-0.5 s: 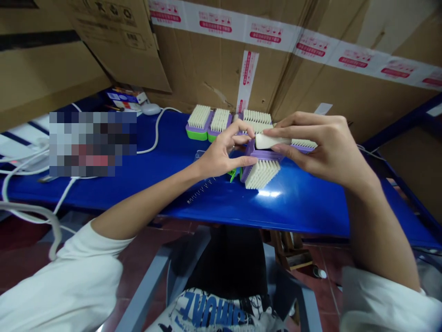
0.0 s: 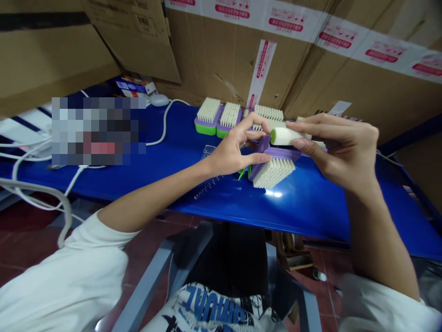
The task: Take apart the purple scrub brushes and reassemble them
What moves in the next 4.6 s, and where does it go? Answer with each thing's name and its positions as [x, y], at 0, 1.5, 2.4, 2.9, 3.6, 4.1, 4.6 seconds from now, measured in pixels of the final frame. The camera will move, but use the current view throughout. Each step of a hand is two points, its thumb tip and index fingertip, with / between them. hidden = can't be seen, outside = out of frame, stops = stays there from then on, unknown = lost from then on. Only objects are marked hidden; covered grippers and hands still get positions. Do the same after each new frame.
white roller with green ends: [289, 136] [283, 140] [278, 141] [282, 138] [289, 142] [283, 144] [280, 141]
left hand: [273, 164]/[270, 134] [267, 170]/[270, 126] [271, 170]/[265, 135] [269, 167]/[266, 130] [270, 170]/[261, 134] [266, 171]/[259, 133] [287, 156]/[299, 134]
right hand: [288, 140]/[284, 127] [289, 146]/[281, 142] [285, 140]/[266, 132] [287, 147]/[277, 131] [289, 145]/[280, 137] [284, 146]/[274, 141] [276, 150]/[288, 138]

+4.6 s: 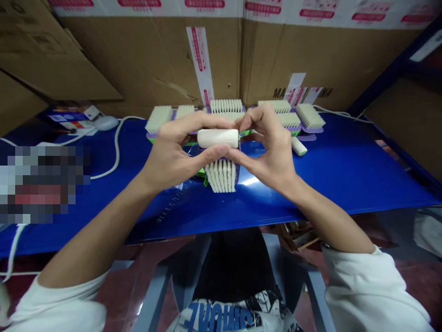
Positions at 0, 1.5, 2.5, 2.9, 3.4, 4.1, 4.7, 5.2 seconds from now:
purple scrub brush: [221, 172] [251, 171] hidden [243, 167] [209, 170] [177, 126] [185, 116] [324, 91]
white roller with green ends: [218, 138] [229, 128] [231, 126] [224, 128] [216, 125] [168, 94] [165, 100] hidden
clear plastic cap: [169, 183] [169, 183] [236, 120] [225, 127] [214, 124] [154, 91] [154, 99] hidden
purple scrub brush: [310, 119] [310, 119] [310, 119] [310, 119] [310, 119] [349, 85] [237, 170] [237, 170]
left hand: [230, 153]/[234, 126] [178, 174]/[178, 144] [213, 141]/[257, 79] [216, 150]/[218, 114] [210, 149]/[208, 112] [172, 110]/[165, 100] [172, 112]/[163, 111] [154, 102]/[145, 98]
right hand: [216, 150]/[231, 132] [234, 145]/[229, 119] [235, 145]/[236, 70] [231, 152]/[219, 114] [268, 109]/[261, 76] [329, 99]/[366, 72] [253, 175]/[237, 112] [310, 108]/[328, 70]

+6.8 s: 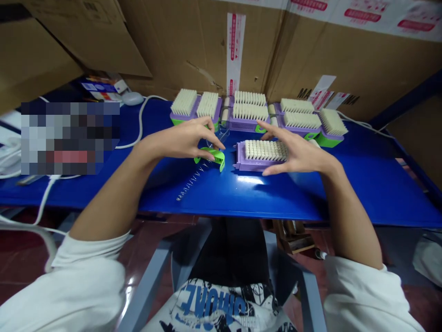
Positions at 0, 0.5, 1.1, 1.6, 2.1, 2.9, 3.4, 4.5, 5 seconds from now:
purple scrub brush: [262, 156] [262, 156] [262, 156] [244, 109] [231, 101] [250, 126] [248, 125] [242, 157] [241, 164]
green end cap with spring: [211, 156] [232, 120] [278, 112] [343, 86] [332, 92] [289, 131] [272, 140] [235, 186] hidden
white roller with green ends: [314, 144] [314, 144] [314, 144] [314, 144] [314, 144] [314, 144] [314, 144] [309, 143] [257, 120]
left hand: [218, 161]/[221, 150] [234, 122]/[231, 113] [250, 140]/[247, 128] [234, 129]/[220, 102] [220, 118]/[205, 88] [242, 142]/[229, 111] [238, 148]/[222, 108] [253, 169]/[247, 123] [258, 166]/[236, 124]
right hand: [262, 177]/[253, 120] [252, 148]/[251, 112] [262, 131]/[277, 81] [336, 97]/[346, 61] [323, 105]/[332, 64] [260, 147]/[268, 100] [255, 158]/[279, 89] [307, 150]/[312, 137] [253, 133]/[246, 104]

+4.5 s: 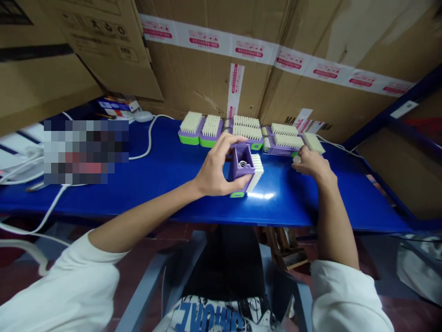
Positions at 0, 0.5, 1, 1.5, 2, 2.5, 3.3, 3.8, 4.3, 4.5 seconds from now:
purple scrub brush: [245, 169] [245, 175] [243, 175] [247, 175] [244, 176] [247, 171] [258, 172] [254, 169] [248, 169] [250, 167]
green end cap with spring: [238, 194] hidden hidden hidden hidden hidden hidden hidden [231, 179] [233, 176]
white roller with green ends: [297, 160] [259, 144] [252, 152] [252, 156] [253, 154] [252, 147] [262, 154] [260, 144] stops
clear plastic cap: [220, 156] [220, 156] [220, 156] [220, 156] [220, 156] [220, 156] [220, 156] [220, 156] [220, 156] [223, 147]
left hand: [252, 179]/[248, 143] [256, 177]/[240, 144] [258, 184]/[240, 146] [259, 188]/[243, 152] [244, 176]/[244, 152] [252, 156]/[266, 141] [249, 154]/[276, 152] [253, 166]/[256, 137] [230, 146]/[221, 136] [223, 157]/[220, 139]
right hand: [296, 165]/[299, 154] [254, 152]/[249, 131] [247, 159]/[238, 144] [244, 169]/[237, 148] [239, 165]/[242, 151] [245, 169]/[267, 148] [252, 167]/[265, 147] [260, 158]/[262, 143] [261, 160]/[266, 140] [261, 162]/[271, 142]

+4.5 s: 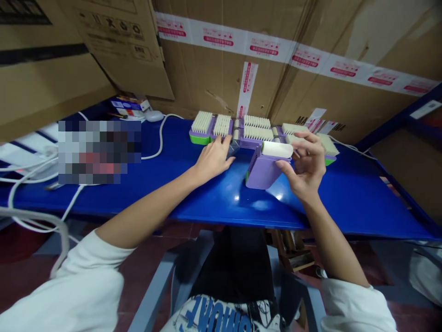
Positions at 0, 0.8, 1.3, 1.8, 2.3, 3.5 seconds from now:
purple scrub brush: [265, 170] [269, 173] [268, 171] [261, 168] [333, 138] [341, 150]
green end cap with spring: [247, 178] hidden hidden hidden [327, 163] [343, 161]
white roller with green ends: [277, 149] [274, 150] [274, 149] [260, 142] [321, 109] hidden
clear plastic cap: [233, 148] [282, 148] [276, 149] [262, 140] [321, 107] hidden
left hand: [232, 158]/[230, 139] [283, 157]/[276, 132] [275, 160]/[272, 134] [260, 156]/[256, 128] [225, 128]/[213, 100] [202, 123]/[192, 117]
right hand: [277, 165]/[287, 144] [273, 166]/[285, 134] [269, 170]/[285, 141] [274, 163]/[286, 131] [336, 151]/[358, 139] [328, 155]/[352, 142]

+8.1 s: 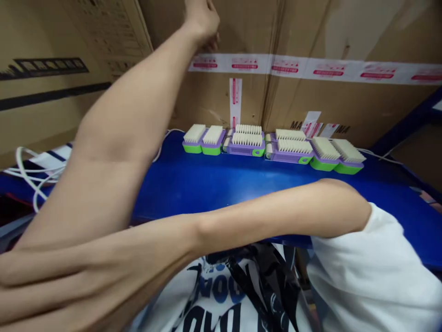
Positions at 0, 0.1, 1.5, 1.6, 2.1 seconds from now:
purple scrub brush: [195, 137] [195, 137] [179, 110] [208, 121] [247, 171]

